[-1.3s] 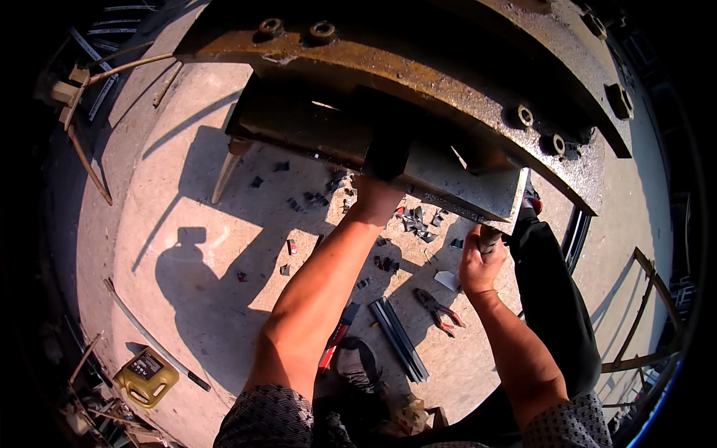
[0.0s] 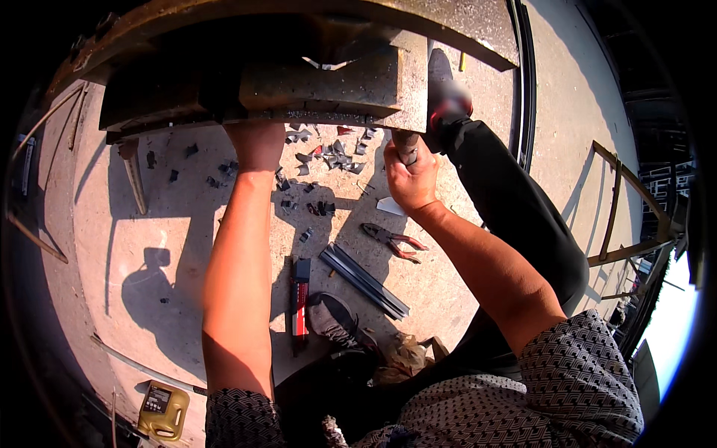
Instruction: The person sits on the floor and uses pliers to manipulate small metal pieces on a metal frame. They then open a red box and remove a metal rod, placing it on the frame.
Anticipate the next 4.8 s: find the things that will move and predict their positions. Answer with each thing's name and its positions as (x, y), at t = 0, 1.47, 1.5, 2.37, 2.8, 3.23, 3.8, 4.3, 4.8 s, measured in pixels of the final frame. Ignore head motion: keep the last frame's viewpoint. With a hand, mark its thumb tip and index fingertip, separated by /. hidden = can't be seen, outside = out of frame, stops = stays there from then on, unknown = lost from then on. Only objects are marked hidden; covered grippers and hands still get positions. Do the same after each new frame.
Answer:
red-handled pliers: (391, 240) (394, 235) (394, 236) (275, 145) (280, 143) hidden hidden hidden hidden
screwdriver with dark handle: hidden (214, 216) (214, 214) (149, 204) stops
left hand: (275, 92)/(248, 76) (233, 218)/(221, 218) (233, 219)/(220, 218) (259, 159)/(242, 137) (235, 143)/(232, 139) (218, 141)/(218, 131) (228, 126)/(222, 113) (223, 124)/(221, 110) (216, 124)/(208, 112)
right hand: (387, 149)/(394, 147) (408, 256)/(407, 246) (408, 255)/(408, 247) (280, 164)/(266, 160) (278, 151)/(266, 142) (250, 137)/(249, 108) (269, 117)/(271, 89) (261, 112)/(263, 87) (255, 107)/(256, 85)

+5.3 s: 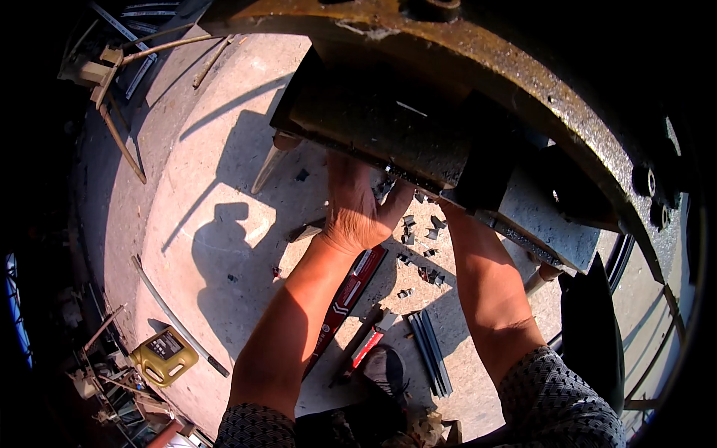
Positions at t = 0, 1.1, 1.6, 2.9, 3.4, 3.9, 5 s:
left hand: (410, 180)/(394, 138) (446, 173)/(443, 153) (427, 175)/(422, 154) (428, 173)/(424, 149) (426, 171)/(419, 147) (418, 166)/(411, 146) (424, 160)/(409, 135)
right hand: (409, 145)/(414, 125) (413, 145)/(419, 129) (430, 180)/(420, 166) (453, 167)/(453, 142) (451, 166)/(451, 141) (439, 157)/(438, 132) (421, 151)/(420, 128)

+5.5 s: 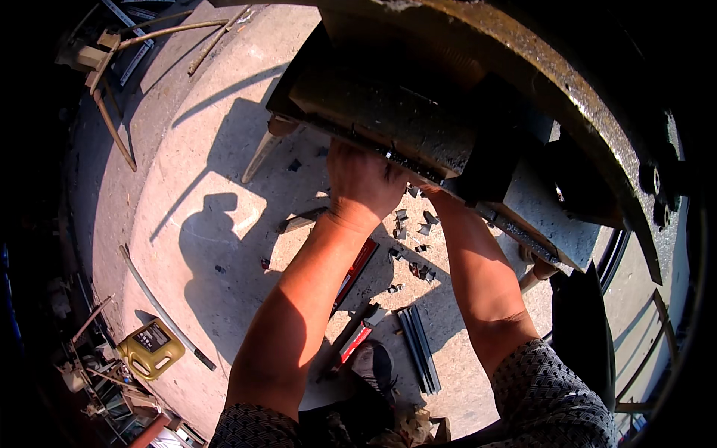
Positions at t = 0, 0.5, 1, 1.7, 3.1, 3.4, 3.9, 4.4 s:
left hand: (410, 150)/(399, 126) (410, 156)/(402, 126) (418, 157)/(409, 121) (414, 153)/(409, 132) (405, 172)/(397, 150) (404, 165)/(397, 138) (420, 173)/(406, 138) (425, 172)/(406, 131)
right hand: (408, 137)/(407, 114) (402, 137)/(402, 114) (399, 139)/(398, 116) (390, 139)/(391, 117) (408, 165)/(416, 136) (406, 159)/(413, 130) (412, 154)/(420, 127) (416, 152)/(425, 127)

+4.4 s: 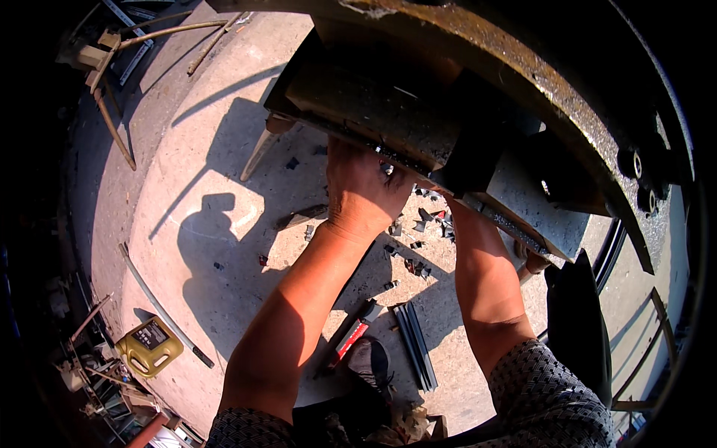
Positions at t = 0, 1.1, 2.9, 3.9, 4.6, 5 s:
left hand: (417, 169)/(398, 129) (426, 157)/(402, 133) (380, 139)/(386, 135) (434, 166)/(412, 124) (431, 163)/(416, 124) (433, 157)/(398, 122)
right hand: (409, 150)/(418, 126) (389, 138)/(400, 117) (407, 160)/(414, 138) (401, 155)/(411, 136) (396, 150)/(409, 133) (395, 147)/(408, 131)

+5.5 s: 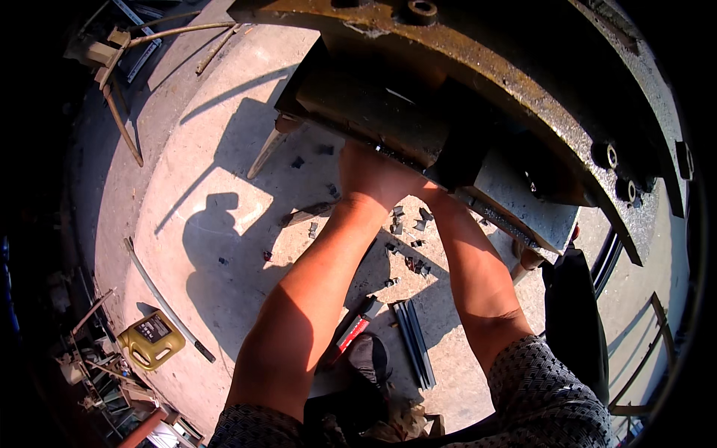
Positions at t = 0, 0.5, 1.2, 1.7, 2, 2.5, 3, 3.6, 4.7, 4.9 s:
left hand: (423, 158)/(398, 127) (427, 180)/(413, 185) (389, 166)/(386, 150) (403, 166)/(407, 148) (394, 163)/(393, 147) (320, 176)/(322, 167) (265, 100)/(296, 102) (272, 103)/(298, 115) (271, 96)/(288, 105) (277, 94)/(296, 104)
right hand: (387, 156)/(400, 142) (398, 208)/(397, 193) (405, 167)/(402, 146) (444, 162)/(445, 143) (417, 142)/(419, 125) (429, 166)/(430, 149) (437, 163)/(438, 148) (397, 131)/(402, 119) (418, 256)/(421, 237) (332, 233)/(340, 216)

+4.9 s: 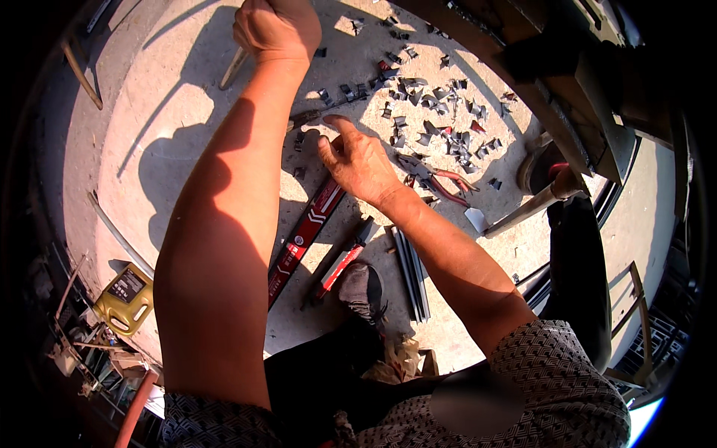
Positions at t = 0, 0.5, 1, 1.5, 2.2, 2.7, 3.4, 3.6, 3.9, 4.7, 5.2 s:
screwdriver with dark handle: (308, 116) (317, 117) (383, 100) (424, 82) hidden hidden hidden hidden hidden hidden hidden
left hand: outside outside outside outside/(287, 6) outside outside/(285, 5) outside/(286, 2) outside/(289, 2) outside/(288, 3) outside/(283, 4) outside/(283, 7)
right hand: (323, 143)/(331, 125) (285, 132)/(297, 133) (376, 136)/(408, 101) (395, 80)/(403, 66) (347, 39)/(351, 13) (349, 31)/(347, 11) (343, 37)/(347, 8) (341, 43)/(339, 16) (331, 36)/(340, 13) (326, 34)/(327, 9) (341, 25)/(343, 4)

